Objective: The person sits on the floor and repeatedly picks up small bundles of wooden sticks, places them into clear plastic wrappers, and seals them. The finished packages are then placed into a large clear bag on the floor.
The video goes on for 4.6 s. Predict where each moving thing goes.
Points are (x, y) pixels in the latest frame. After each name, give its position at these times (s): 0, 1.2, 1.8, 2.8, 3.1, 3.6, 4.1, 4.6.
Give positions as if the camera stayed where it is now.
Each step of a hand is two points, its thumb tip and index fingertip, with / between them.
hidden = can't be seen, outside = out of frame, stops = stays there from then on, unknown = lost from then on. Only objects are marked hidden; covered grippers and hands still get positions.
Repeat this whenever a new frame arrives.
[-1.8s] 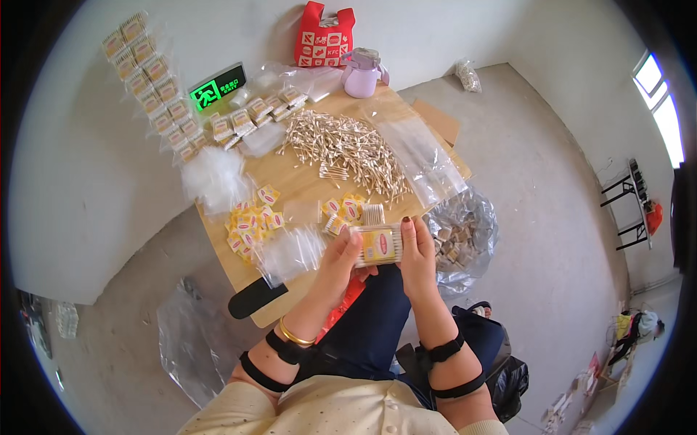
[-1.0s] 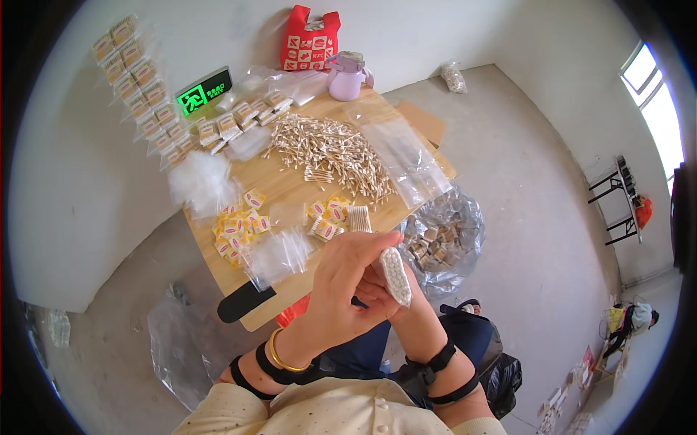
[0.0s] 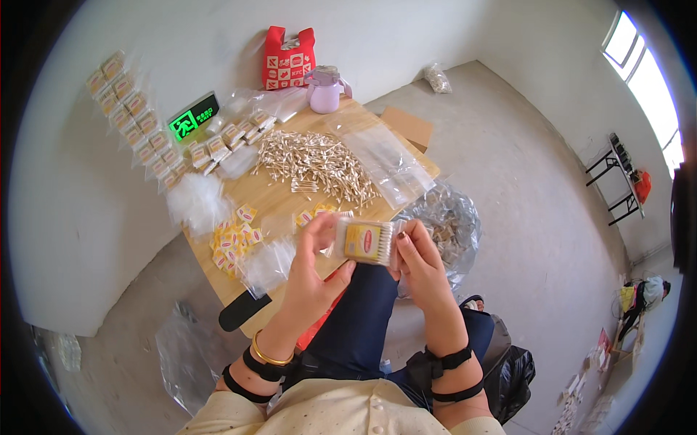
cotton swab bundle: (367, 241) (437, 302) (468, 306) (483, 305) (485, 305) (480, 303) (486, 301) (490, 299)
small clear plastic wrapper: (367, 241) (437, 302) (468, 306) (480, 304) (482, 304) (475, 301) (478, 301) (478, 308)
left hand: (355, 262)/(330, 213) (426, 272)/(430, 285) (467, 286)/(462, 284) (487, 282)/(491, 271) (491, 285)/(495, 267) (482, 276)/(479, 257) (484, 288)/(467, 293) (496, 288)/(496, 281)
right hand: (403, 236)/(393, 237) (464, 299)/(461, 299) (496, 297)/(483, 291) (506, 298)/(492, 295) (505, 296)/(489, 294) (508, 297)/(492, 295) (508, 293)/(496, 296) (514, 292)/(502, 297)

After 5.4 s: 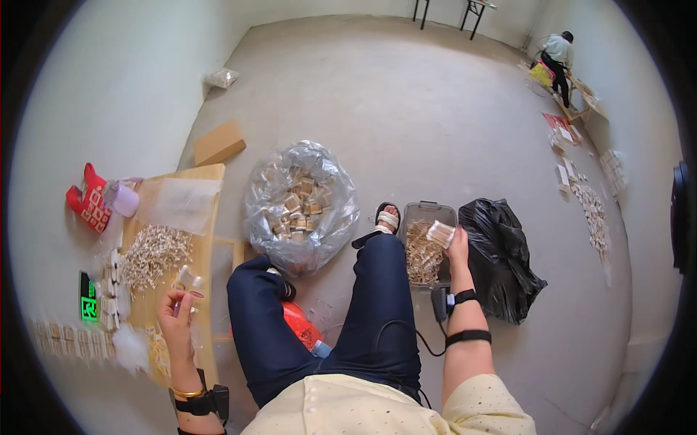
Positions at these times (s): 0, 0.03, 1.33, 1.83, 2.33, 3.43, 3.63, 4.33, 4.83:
cotton swab bundle: (175, 316) (175, 316) (175, 316) (175, 316) (173, 316) (179, 301) (182, 300) (184, 311) (193, 297)
small clear plastic wrapper: hidden hidden (182, 313) (182, 313) (177, 315) (186, 297) (190, 296) (195, 304) (199, 294)
yellow paper label: (194, 294) (195, 295) (159, 372) (155, 357) hidden hidden hidden hidden hidden
left hand: (176, 309)/(174, 310) (178, 307)/(176, 308) (159, 378)/(163, 379) (151, 357)/(146, 358) (194, 331)/(198, 330) (155, 319)/(135, 309) (193, 323)/(182, 317) (160, 299)/(191, 302) (169, 289)/(192, 288)
right hand: (434, 222)/(432, 224) (445, 230)/(445, 232) (187, 353)/(191, 349) (191, 299)/(185, 293) (190, 315)/(177, 300) (205, 303)/(207, 302) (210, 313)/(211, 309) (211, 295)/(212, 296) (201, 263)/(208, 264)

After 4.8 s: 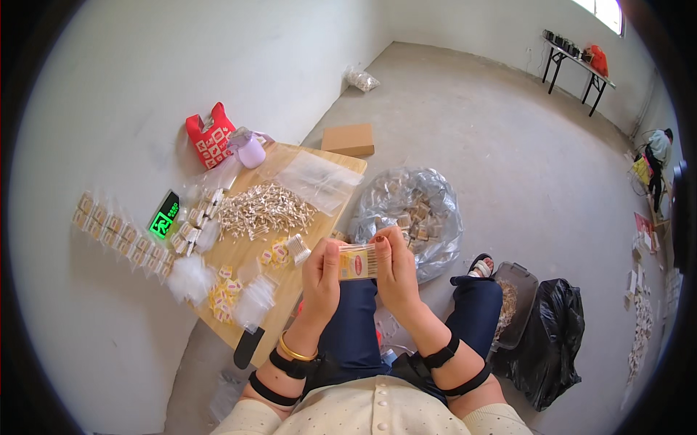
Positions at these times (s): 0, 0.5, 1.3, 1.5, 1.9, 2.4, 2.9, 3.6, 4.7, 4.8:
cotton swab bundle: (357, 262) (357, 260) (359, 252) (360, 253) (363, 256) (361, 256) (369, 254) (328, 264) (306, 276) (308, 278)
small clear plastic wrapper: (357, 262) (357, 260) (359, 252) (360, 253) (358, 256) (358, 256) (329, 261) (247, 308) hidden hidden
yellow paper label: hidden hidden hidden hidden hidden hidden (373, 254) (332, 263) (307, 275) (309, 276)
left hand: (331, 245)/(348, 254) (332, 235)/(350, 243) (335, 228)/(338, 244) (337, 229)/(337, 242) (334, 232)/(334, 248) (348, 235)/(338, 251) (299, 241)/(293, 257) (247, 307)/(231, 307) (311, 278)/(299, 267) (311, 277)/(301, 268)
right hand: (381, 238)/(379, 241) (378, 237)/(380, 241) (381, 231)/(378, 237) (383, 229)/(377, 237) (390, 228)/(375, 240) (384, 230)/(372, 241) (389, 227)/(380, 242) (339, 235)/(333, 251) (312, 253)/(317, 265) (314, 253)/(318, 265)

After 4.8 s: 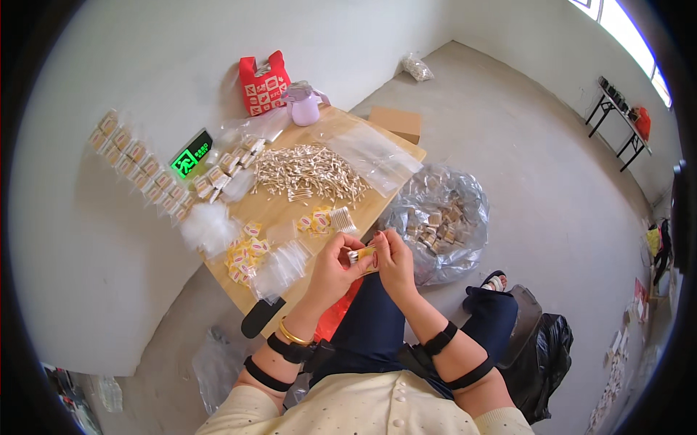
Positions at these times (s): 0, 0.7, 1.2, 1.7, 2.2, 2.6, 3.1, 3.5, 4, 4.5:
cotton swab bundle: (364, 258) (381, 257) (508, 260) (531, 320) hidden hidden hidden hidden hidden hidden
cotton swab bundle: (342, 221) (342, 221) (346, 229) (333, 233) (366, 203) (415, 245) (430, 259) (441, 260) (455, 262) (438, 267)
small clear plastic wrapper: (342, 221) (342, 221) (348, 228) (337, 233) (372, 202) (423, 245) (436, 261) (446, 262) (461, 264) (448, 270)
yellow paper label: (367, 257) (334, 228) hidden hidden hidden hidden hidden hidden hidden hidden
left hand: (371, 258)/(361, 246) (326, 220)/(328, 223) (346, 238)/(344, 209) (337, 243)/(340, 223) (361, 201)/(359, 180) (441, 275)/(415, 226) (430, 268)/(414, 231) (433, 265)/(419, 230) (450, 278)/(443, 278) (426, 245)/(439, 252)
right hand: (379, 234)/(377, 247) (396, 234)/(392, 247) (531, 247)/(521, 255) (549, 329)/(543, 337) (514, 274)/(509, 275) (444, 260)/(422, 267) (460, 277)/(451, 267) (471, 274)/(472, 275) (453, 290)/(462, 290) (484, 269)/(480, 271)

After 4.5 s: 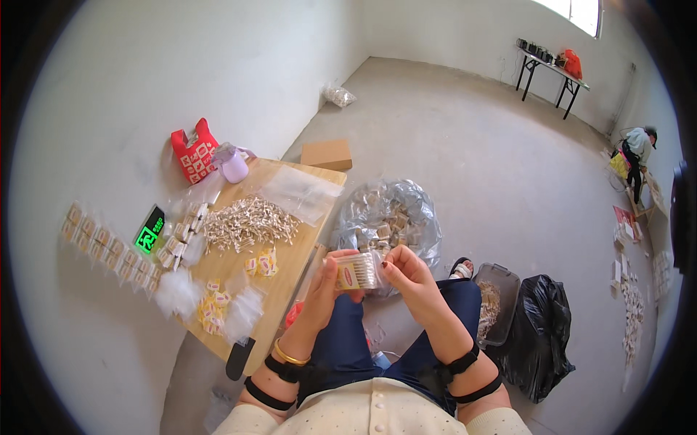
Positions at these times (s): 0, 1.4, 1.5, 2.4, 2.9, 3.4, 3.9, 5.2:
cotton swab bundle: (355, 272) (376, 261) (377, 261) (389, 268) (379, 268) (375, 264) (362, 258) (434, 264)
small clear plastic wrapper: (359, 272) (376, 261) (377, 261) (385, 268) (367, 271) (343, 271) (235, 302) hidden
yellow paper label: hidden hidden hidden hidden (384, 268) (377, 264) (364, 257) (258, 267)
left hand: (328, 256)/(349, 258) (349, 244)/(358, 226) (350, 243)/(354, 222) (369, 254)/(373, 252) (344, 255)/(356, 249) (326, 264)/(330, 270) (228, 296)/(225, 300) (254, 265)/(250, 263)
right hand: (387, 260)/(387, 263) (403, 235)/(391, 242) (403, 235)/(391, 242) (412, 246)/(405, 253) (407, 242)/(395, 254) (395, 236)/(388, 247) (372, 234)/(365, 244) (452, 243)/(443, 255)

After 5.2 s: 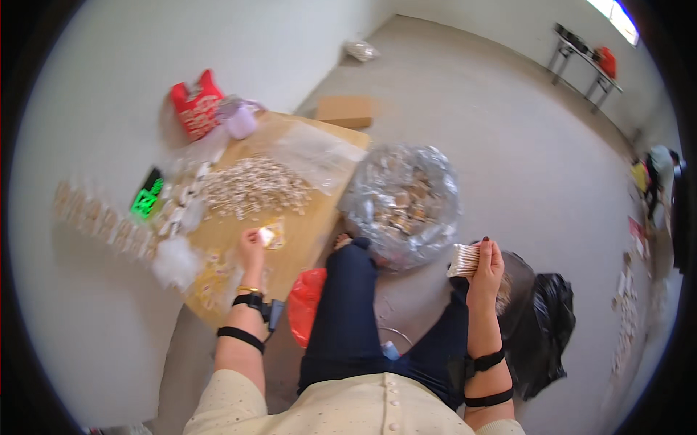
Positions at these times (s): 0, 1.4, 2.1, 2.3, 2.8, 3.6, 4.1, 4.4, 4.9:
wrapped cotton swab pack: hidden hidden hidden hidden (397, 212) (357, 207) (255, 258) (251, 269) (263, 240)
wrapped cotton swab pack: hidden hidden hidden hidden hidden (375, 200) (282, 225) (271, 236) (258, 234)
left hand: (262, 233)/(257, 230) (356, 247)/(356, 245) (354, 240)/(357, 236) (353, 243)/(357, 238) (358, 240)/(362, 236) (358, 230)/(351, 220) (243, 254)/(246, 254) (233, 262)/(245, 259) (257, 255)/(245, 248)
right hand: (492, 242)/(480, 253) (414, 207)/(412, 209) (391, 213)/(404, 201) (392, 219)/(407, 206) (393, 216)/(407, 211) (372, 218)/(372, 204) (284, 240)/(291, 228) (280, 232)/(286, 218) (280, 241)/(281, 239)

